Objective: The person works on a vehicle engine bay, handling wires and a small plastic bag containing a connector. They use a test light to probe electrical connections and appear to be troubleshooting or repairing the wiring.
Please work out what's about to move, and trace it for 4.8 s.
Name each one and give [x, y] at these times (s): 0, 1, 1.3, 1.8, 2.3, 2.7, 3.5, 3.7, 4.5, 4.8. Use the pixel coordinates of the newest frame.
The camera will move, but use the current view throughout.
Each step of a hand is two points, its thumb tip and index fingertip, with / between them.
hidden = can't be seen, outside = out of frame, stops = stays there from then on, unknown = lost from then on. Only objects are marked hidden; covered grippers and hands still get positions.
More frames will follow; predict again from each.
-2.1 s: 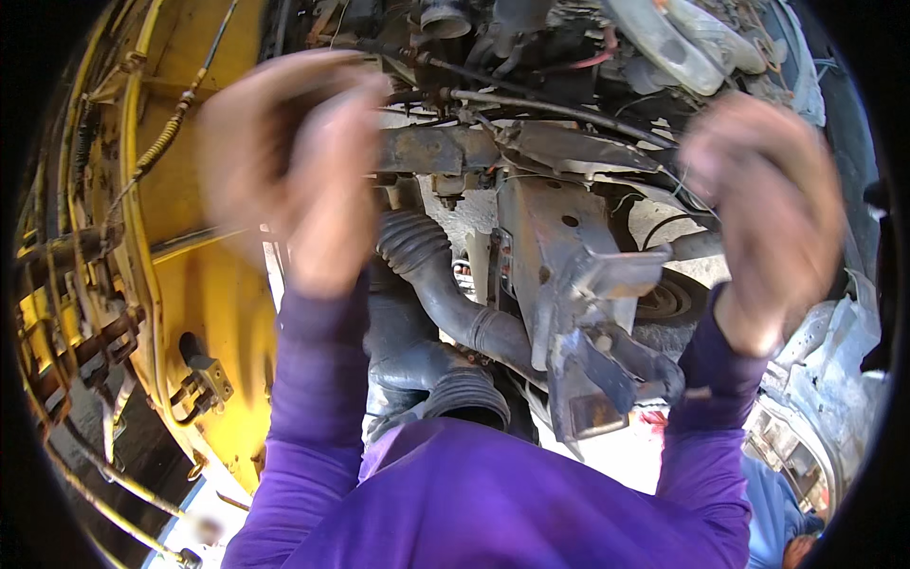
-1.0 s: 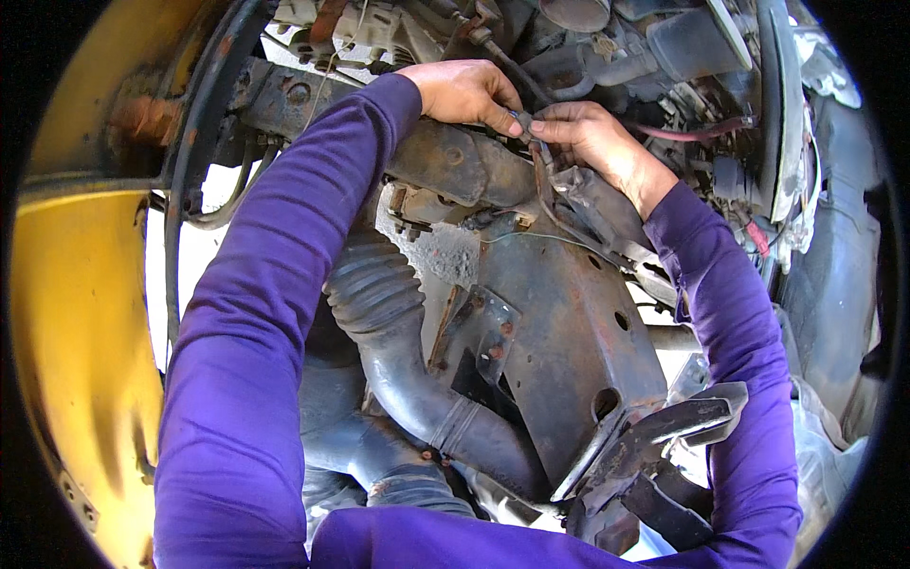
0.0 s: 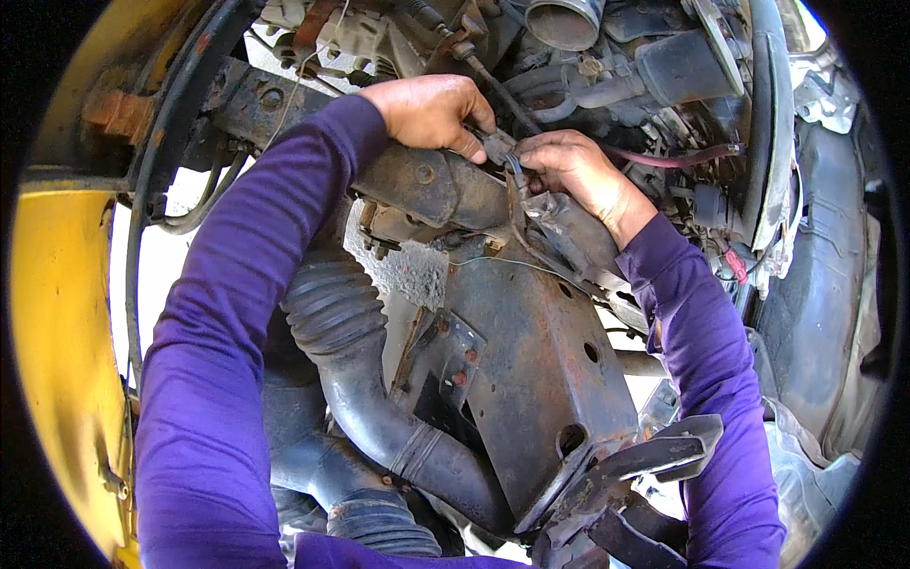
left hand: [477, 165]/[479, 140] [459, 146]/[471, 129] [465, 139]/[488, 117] [465, 139]/[478, 120] [471, 144]/[464, 131] [470, 142]/[486, 132] [487, 145]/[488, 129] [490, 143]/[489, 132] [481, 139]/[490, 126] [467, 136]/[486, 117]
right hand: [521, 154]/[510, 163] [506, 148]/[495, 163] [497, 140]/[495, 164] [497, 135]/[493, 151] [520, 141]/[512, 150] [510, 159]/[508, 170] [516, 160]/[511, 171] [513, 157]/[509, 170] [517, 168]/[516, 180] [503, 162]/[506, 175]

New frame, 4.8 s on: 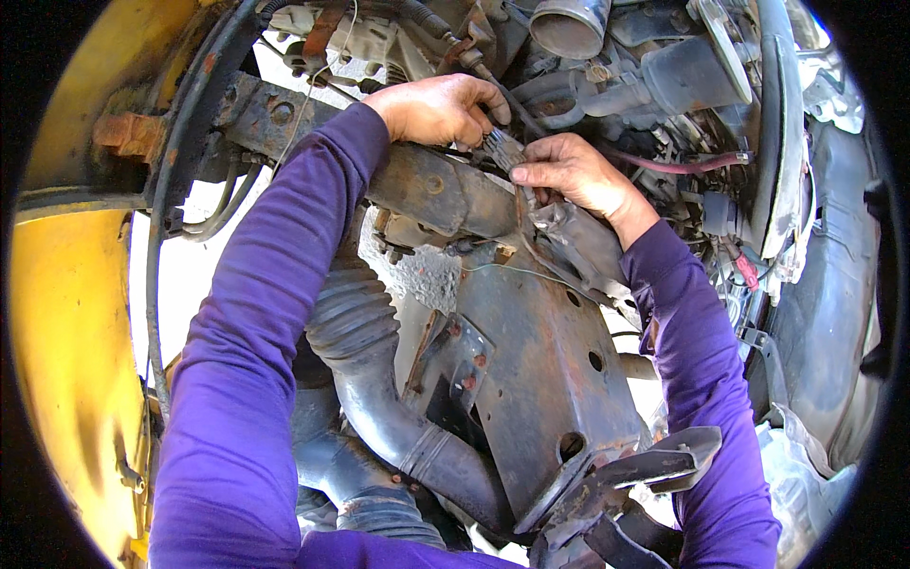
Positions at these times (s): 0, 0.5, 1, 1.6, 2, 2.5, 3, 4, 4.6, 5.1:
test light with black handle, orange shaft and green lead: [468, 246] [468, 246] [468, 246] [468, 246] [468, 246] [468, 246] [468, 246] [335, 305] [304, 489] outside
left hand: [478, 144]/[497, 124] [482, 154]/[495, 140] [481, 156]/[505, 141] [486, 156]/[506, 141] [485, 159]/[501, 144] [484, 161]/[500, 145] [481, 131]/[491, 104] [289, 168]/[315, 170] [414, 515]/[437, 459] outside
right hand: [513, 171]/[518, 182] [527, 171]/[518, 179] [523, 181]/[531, 176] [530, 174]/[530, 178] [537, 170]/[544, 162] [528, 164]/[537, 165] [538, 125]/[541, 127] [751, 397]/[754, 376] [430, 551]/[434, 544] [397, 493]/[395, 490]

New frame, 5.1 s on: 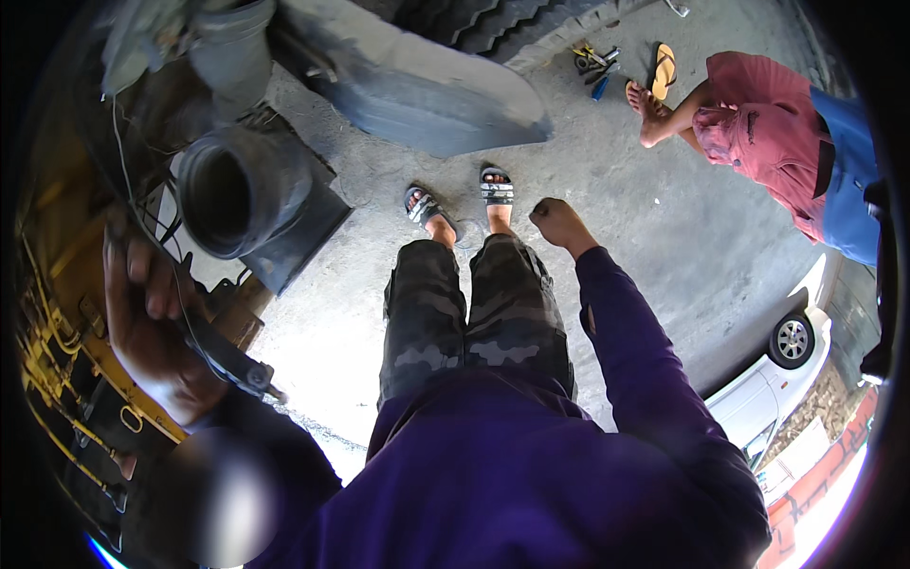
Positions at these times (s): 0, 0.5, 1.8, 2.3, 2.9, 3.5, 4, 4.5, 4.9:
test light with black handle, orange shaft and green lead: [210, 341] [351, 316] [255, 365] [176, 440] [48, 256] hidden hidden [31, 238] [89, 212]
left hand: [115, 251]/[126, 205] [295, 277]/[294, 251] [177, 349]/[161, 317] [85, 391]/[88, 337] unknown
right hand: [531, 213]/[535, 213] [521, 205]/[525, 209] [478, 175]/[483, 169] [374, 234]/[376, 199] unknown

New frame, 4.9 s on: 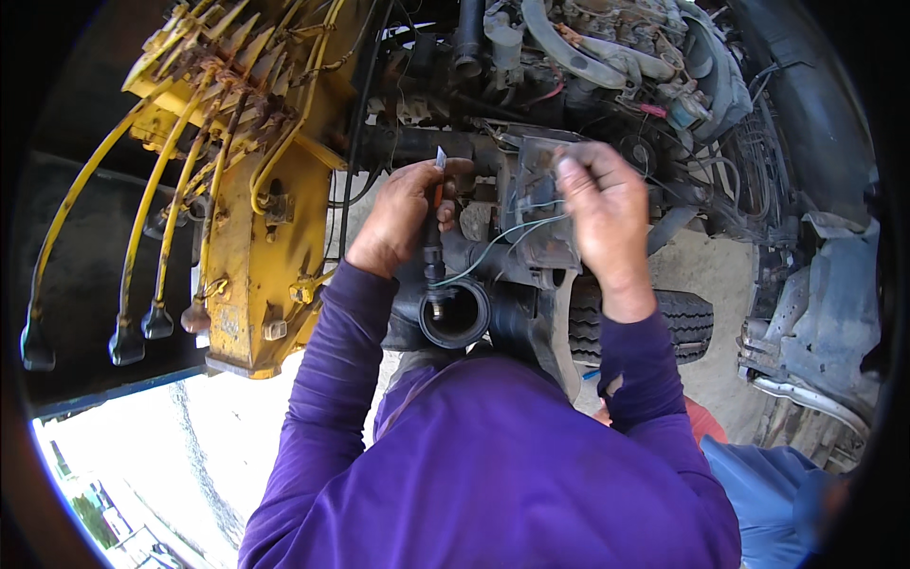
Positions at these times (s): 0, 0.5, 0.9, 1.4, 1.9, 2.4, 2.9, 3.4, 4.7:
test light with black handle, orange shaft and green lead: [432, 245] [474, 180] [484, 176] [489, 180] [490, 181] [490, 180] [494, 181] [492, 177] [477, 174]
left hand: [445, 165]/[472, 166] [478, 142]/[481, 144] [486, 139]/[491, 140] [487, 144]/[492, 147] [488, 138]/[494, 144] stops
right hand: [566, 156]/[562, 156] [524, 89]/[528, 90] [507, 121]/[510, 120] [496, 131]/[500, 135] [497, 133]/[499, 134] [494, 135]/[499, 132] [498, 131]/[502, 135] [495, 130]/[498, 136] [491, 132]/[494, 133]

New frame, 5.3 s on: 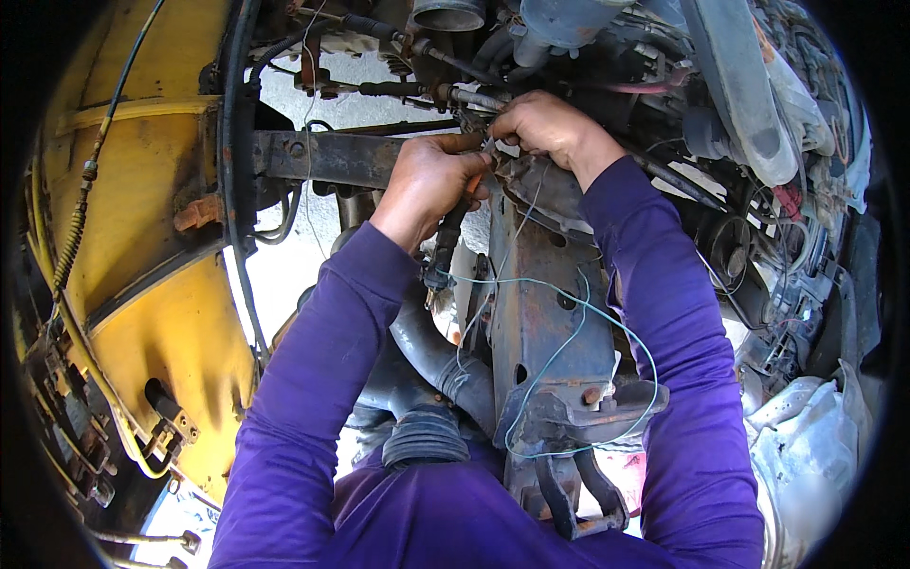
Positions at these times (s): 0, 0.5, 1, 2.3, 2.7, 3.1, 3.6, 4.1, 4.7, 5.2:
test light with black handle, orange shaft and green lead: [451, 230] [476, 249] [505, 220] [448, 244] [422, 208] [486, 205] [476, 233] [541, 145] [580, 191] [579, 144]
left hand: [490, 159]/[489, 148] [501, 158]/[495, 147] [496, 143]/[506, 147] [438, 150]/[451, 156] [402, 82]/[412, 84] [453, 112]/[466, 124] [474, 142]/[487, 147] [449, 96]/[473, 95] [501, 140]/[479, 120] [489, 144]/[476, 121]
right hand: [489, 132]/[495, 135] [493, 127]/[502, 134] [497, 126]/[506, 133] [525, 135]/[524, 139] [523, 136]/[533, 142] [548, 142]/[558, 140] [495, 139]/[504, 133] [519, 140]/[521, 130] [544, 171]/[535, 153] [580, 147]/[551, 126]

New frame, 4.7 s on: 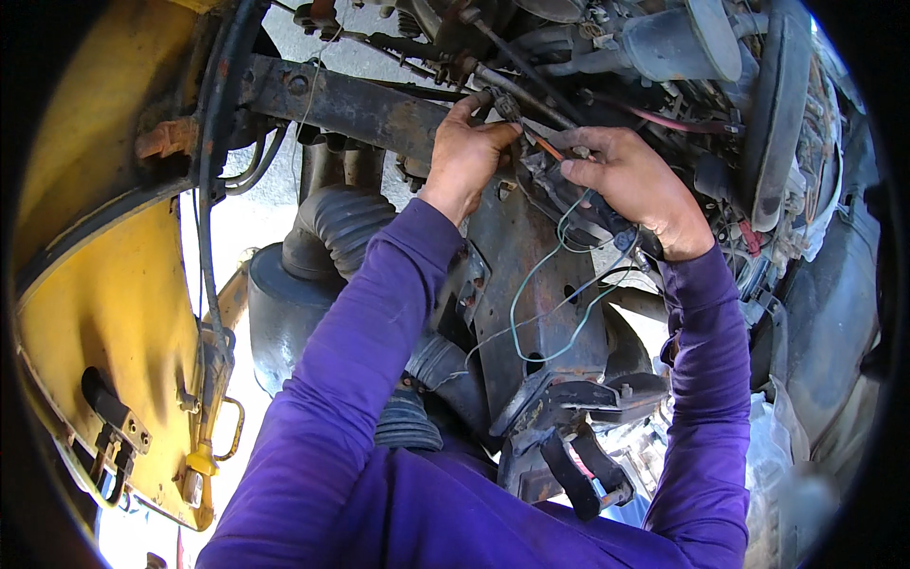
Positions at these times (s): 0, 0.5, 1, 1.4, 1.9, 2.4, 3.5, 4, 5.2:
test light with black handle, orange shaft and green lead: [594, 196] [599, 152] [596, 184] [598, 200] [617, 169] [630, 188] [583, 206] [533, 239] [466, 194]
left hand: [520, 128]/[494, 102] [503, 129]/[489, 102] [509, 129]/[488, 101] [512, 126]/[490, 99] [513, 127]/[495, 94] [519, 134]/[502, 83] [527, 122]/[505, 78] [497, 105]/[512, 79] [496, 125]/[510, 109]
right hand: [570, 170]/[556, 150] [600, 156]/[577, 129] [572, 176]/[553, 154] [574, 164]/[554, 154] [591, 137]/[569, 142] [606, 152]/[577, 148] [551, 158]/[553, 137] [428, 148]/[458, 56] [506, 164]/[488, 162]

